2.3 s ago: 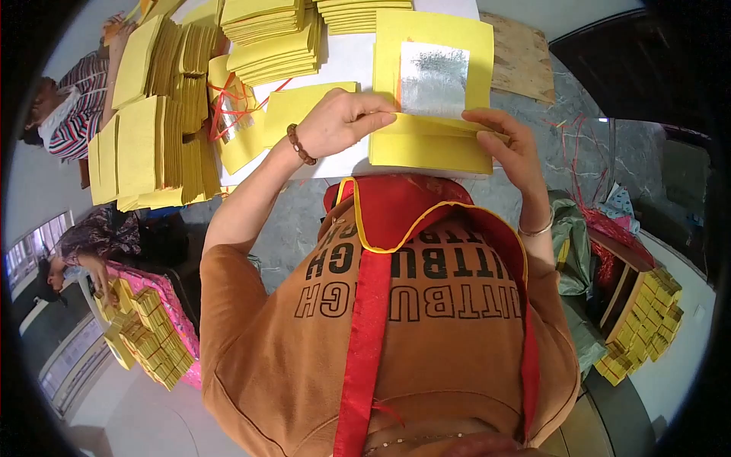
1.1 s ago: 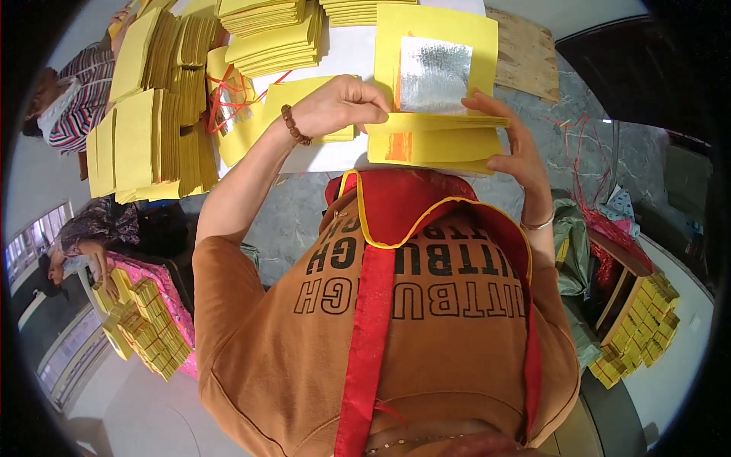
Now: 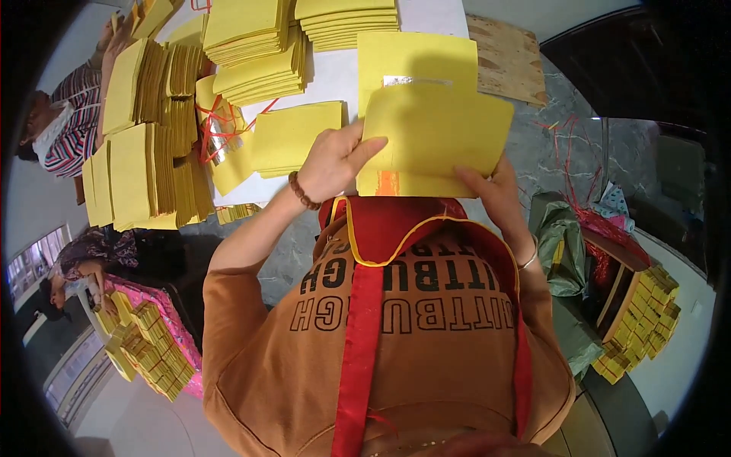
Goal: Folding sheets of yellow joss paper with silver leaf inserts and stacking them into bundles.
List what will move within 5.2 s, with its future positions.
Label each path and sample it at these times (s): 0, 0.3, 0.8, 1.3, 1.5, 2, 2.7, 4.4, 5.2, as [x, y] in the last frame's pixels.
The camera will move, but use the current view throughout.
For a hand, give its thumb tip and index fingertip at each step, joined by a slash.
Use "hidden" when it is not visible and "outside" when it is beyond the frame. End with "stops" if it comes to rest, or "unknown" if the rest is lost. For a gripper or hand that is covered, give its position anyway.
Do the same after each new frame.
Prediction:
yellow joss paper sheets with silver leaf: [434, 133] [427, 133] [419, 137] [420, 137] [419, 139] [420, 133] [293, 102] [287, 128] [287, 128]
yellow joss paper sheets with silver leaf: hidden hidden hidden hidden hidden hidden [422, 113] [420, 136] [419, 132]
left hand: [379, 143]/[379, 136] [384, 142]/[390, 131] [375, 146]/[356, 92] [422, 194]/[443, 145] [420, 192]/[441, 150] [426, 179]/[427, 129] [279, 129]/[281, 99] [378, 160]/[380, 151] [374, 146]/[376, 149]
right hand: [457, 172]/[457, 144] [467, 153]/[473, 126] [458, 149]/[457, 131] [455, 152]/[456, 133] [447, 160]/[463, 123] [437, 171]/[450, 122] [508, 135]/[504, 114] [471, 168]/[448, 141] [472, 166]/[450, 127]

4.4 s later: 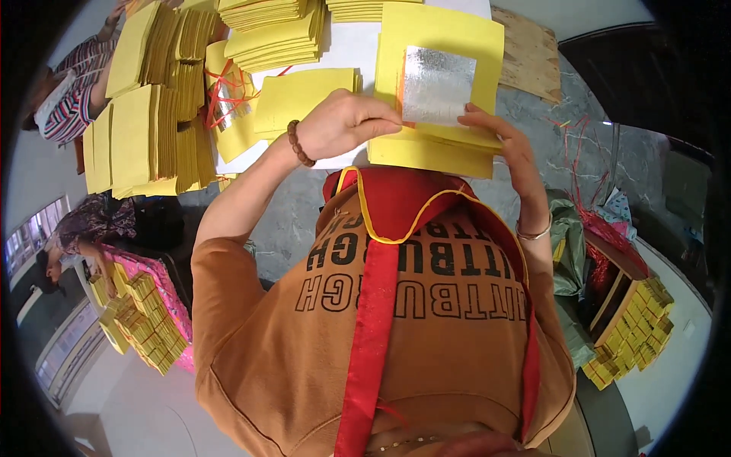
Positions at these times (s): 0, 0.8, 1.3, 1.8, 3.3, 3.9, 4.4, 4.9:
yellow joss paper sheets with silver leaf: [439, 112] [437, 109] [437, 112] [439, 105] [432, 94] [438, 92] [443, 91] [436, 95]
left hand: [394, 132]/[396, 124] [390, 118]/[392, 121] [389, 120]/[393, 123] [390, 138]/[410, 102] [381, 111]/[357, 62] [423, 154]/[443, 115] [419, 162]/[434, 119] [415, 122]/[435, 93]
right hand: [490, 149]/[467, 120] [491, 147]/[469, 107] [491, 151]/[472, 107] [472, 128]/[466, 117] [472, 116]/[469, 106] [470, 116]/[469, 107] [431, 173]/[441, 131] [507, 126]/[497, 100]

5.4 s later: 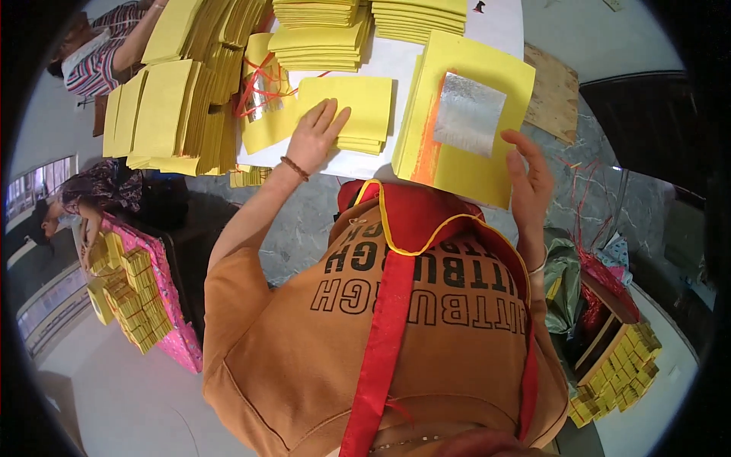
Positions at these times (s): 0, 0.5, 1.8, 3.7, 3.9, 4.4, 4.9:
yellow joss paper sheets with silver leaf: [468, 118] [468, 118] [469, 115] [472, 151] [460, 158] [463, 135] [462, 136]
left hand: [330, 132]/[346, 106] [345, 144]/[348, 114] [405, 104]/[407, 91] [414, 165]/[443, 153] [417, 178]/[428, 165] [425, 134]/[423, 101] [425, 137]/[429, 109]
right hand: [509, 152]/[506, 135] [485, 140]/[487, 122] [490, 144]/[490, 125] [507, 196]/[495, 181] [484, 204]/[480, 187] [495, 157]/[515, 130] [491, 155]/[506, 130]

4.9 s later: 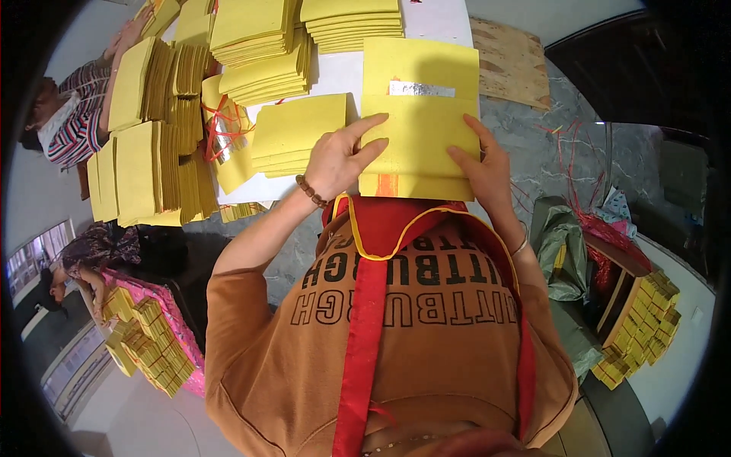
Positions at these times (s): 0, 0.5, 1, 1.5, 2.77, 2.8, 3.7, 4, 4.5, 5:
yellow joss paper sheets with silver leaf: [419, 136] [418, 137] [417, 136] [322, 99] hidden hidden hidden hidden hidden hidden
stack of folded yellow joss paper: [295, 139] [295, 139] [295, 139] [295, 139] [310, 129] [309, 130] [276, 158] [287, 152] [296, 148] [276, 134]
left hand: [380, 148]/[380, 118] [408, 197]/[430, 156] [411, 176]/[427, 143] [291, 121]/[304, 99] [295, 128]/[269, 116] [295, 129]/[268, 117] [260, 168]/[222, 115] [272, 173]/[250, 111] [286, 163]/[273, 125] [231, 168]/[230, 123]
right hand: [452, 149]/[464, 119] [445, 162]/[464, 127] [445, 188]/[448, 146] [509, 151]/[508, 120] [342, 140]/[356, 117] [342, 140]/[356, 118] [305, 178]/[344, 127] [314, 186]/[344, 132] [318, 168]/[337, 129] [315, 155]/[314, 137]

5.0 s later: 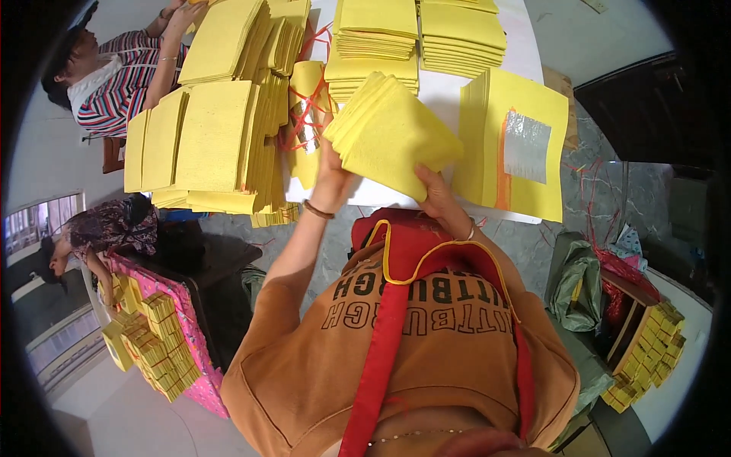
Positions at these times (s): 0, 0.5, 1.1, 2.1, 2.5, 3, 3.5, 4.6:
stack of folded yellow joss paper: [391, 135] [387, 141] [385, 141] [412, 145] [451, 111] [477, 27] [525, 17] [510, 65]
left hand: [344, 158]/[332, 114] [378, 172]/[348, 133] [388, 167]/[364, 136] [397, 152]/[380, 101] [438, 88]/[429, 65] [466, 2]/[465, 6] outside [521, 85]/[484, 34]
right hand: [415, 166]/[406, 148] [435, 142]/[433, 123] [444, 130]/[418, 110] [427, 137]/[450, 104] [476, 134]/[507, 97] [497, 47]/[500, 23] [545, 39]/[516, 27] [510, 66]/[479, 63]

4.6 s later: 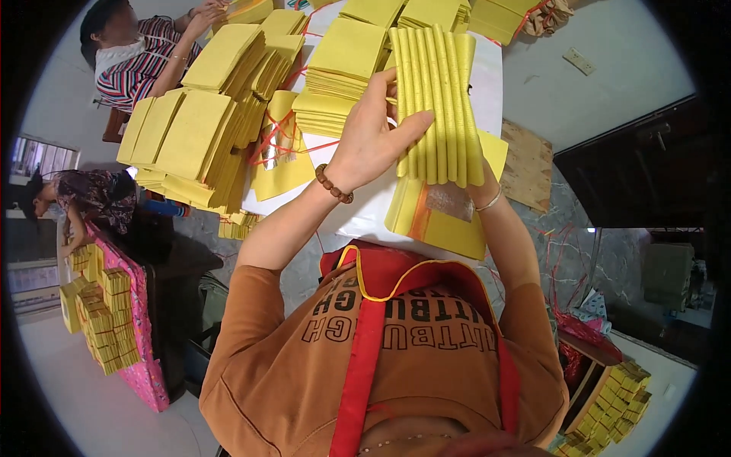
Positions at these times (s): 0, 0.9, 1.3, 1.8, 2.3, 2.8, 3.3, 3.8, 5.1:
stack of folded yellow joss paper: [435, 105] [412, 118] [406, 119] [401, 122] [396, 120] [329, 156] [341, 157] [342, 157] [348, 153]
yellow joss paper sheets with silver leaf: [450, 203] [450, 203] [450, 203] [450, 203] [450, 203] [450, 203] [453, 186] [451, 187] [448, 204]
left hand: [426, 117]/[405, 75] [405, 119]/[382, 91] [401, 119]/[371, 92] [404, 129]/[366, 91] [390, 118]/[359, 96] [318, 167]/[323, 157] [341, 162]/[341, 159] [331, 162]/[335, 166] [424, 203]/[421, 207]
right hand: [450, 110]/[420, 107] [440, 122]/[420, 105] [432, 123]/[411, 108] [429, 126]/[407, 112] [420, 127]/[405, 114] [423, 110]/[428, 86] [480, 152]/[475, 139] [478, 170]/[477, 156] [505, 199]/[469, 199]

